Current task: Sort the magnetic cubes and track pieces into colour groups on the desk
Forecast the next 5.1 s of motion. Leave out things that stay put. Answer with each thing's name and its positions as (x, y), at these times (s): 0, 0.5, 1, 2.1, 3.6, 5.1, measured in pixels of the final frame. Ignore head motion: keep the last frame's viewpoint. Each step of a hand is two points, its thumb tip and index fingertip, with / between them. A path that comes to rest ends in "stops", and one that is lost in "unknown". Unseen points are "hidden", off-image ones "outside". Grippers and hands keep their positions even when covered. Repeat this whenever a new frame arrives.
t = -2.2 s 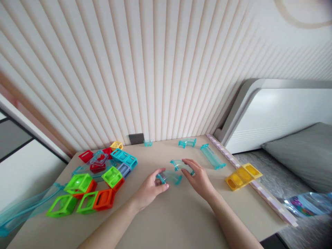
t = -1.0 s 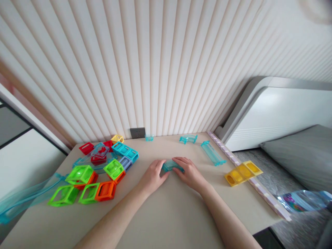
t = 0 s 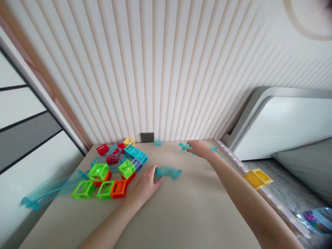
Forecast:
curved translucent blue track piece: (187, 147) (164, 164) (164, 166) (168, 167) stops
long wavy translucent blue track: (54, 187) (54, 187) (54, 187) (54, 187) (54, 187) (72, 178)
long wavy translucent blue track: (57, 192) (57, 192) (57, 192) (57, 192) (57, 192) (73, 181)
left hand: (159, 176)/(159, 165) (160, 177)/(156, 160) (161, 175)/(160, 167) (162, 174)/(157, 159) (164, 177)/(155, 157) (60, 191)/(66, 177)
right hand: (188, 150)/(187, 145) (168, 168)/(164, 159) (168, 171)/(165, 163) (175, 176)/(177, 152) (174, 179)/(186, 157) (177, 180)/(181, 164)

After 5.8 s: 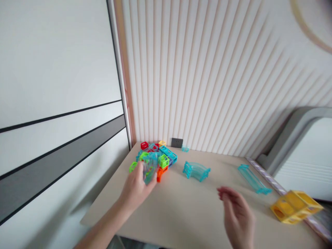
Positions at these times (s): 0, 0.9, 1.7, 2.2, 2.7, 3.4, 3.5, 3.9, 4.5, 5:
long wavy translucent blue track: (149, 167) (178, 184) (179, 190) (179, 181) (193, 191) (199, 193) (199, 194) (201, 195) stops
long wavy translucent blue track: (151, 169) (201, 199) (222, 216) (203, 201) (201, 198) (200, 198) (200, 199) (202, 199) stops
left hand: (154, 173)/(147, 173) (183, 175)/(184, 174) (186, 182)/(184, 183) (177, 176)/(172, 162) (190, 189)/(187, 177) (186, 190)/(189, 178) (186, 191)/(190, 179) (188, 194)/(191, 181) (189, 194)/(190, 181) (189, 197)/(191, 181)
right hand: (223, 192)/(220, 183) (204, 180)/(199, 177) (214, 211)/(204, 197) (191, 203)/(187, 196) (205, 208)/(202, 187) (216, 202)/(211, 188) (216, 203)/(211, 188) (218, 210)/(216, 190) (219, 209)/(217, 190) (224, 201)/(221, 186)

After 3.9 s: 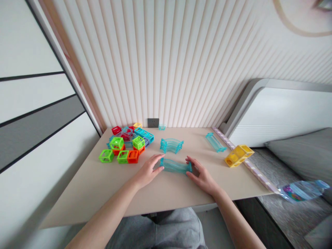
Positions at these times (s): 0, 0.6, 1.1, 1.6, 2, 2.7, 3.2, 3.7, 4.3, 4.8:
long wavy translucent blue track: (175, 165) (176, 163) (177, 164) (198, 170) (180, 171) (180, 170) (175, 165) (176, 166) stops
right hand: (188, 173)/(187, 157) (189, 171)/(188, 157) (193, 165)/(191, 153) (188, 152)/(184, 148) (167, 160)/(169, 162) (170, 174)/(160, 161) (175, 167)/(171, 160) (177, 171)/(173, 164) (186, 176)/(184, 157) (189, 174)/(188, 161)

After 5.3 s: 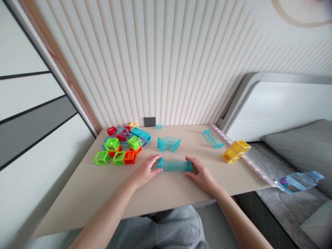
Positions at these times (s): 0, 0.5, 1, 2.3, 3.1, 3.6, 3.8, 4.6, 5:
right hand: (186, 172)/(185, 158) (187, 172)/(186, 158) (187, 173)/(187, 156) (185, 172)/(185, 166) (186, 170)/(186, 158) stops

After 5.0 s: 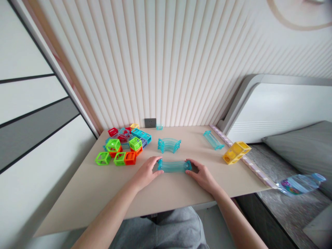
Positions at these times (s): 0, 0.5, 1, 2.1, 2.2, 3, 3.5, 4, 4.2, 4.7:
long wavy translucent blue track: (174, 165) (174, 165) (174, 165) (175, 165) (175, 165) (188, 170) (207, 149) (205, 140) stops
long wavy translucent blue track: (174, 168) (174, 168) (174, 169) (175, 168) (175, 168) (188, 174) (207, 152) (204, 142) stops
left hand: (162, 170)/(162, 158) (161, 170)/(162, 158) (161, 169)/(162, 158) (162, 170)/(162, 158) (162, 170)/(162, 158) (169, 176)/(169, 161) (165, 171)/(167, 166) (166, 174)/(167, 170) stops
right hand: (187, 170)/(185, 161) (187, 172)/(186, 157) (187, 172)/(187, 156) (188, 172)/(188, 156) (189, 171)/(189, 156) (204, 178)/(203, 163) (218, 160)/(222, 149) (208, 143)/(211, 144) (206, 146)/(211, 145) (205, 149)/(213, 147)

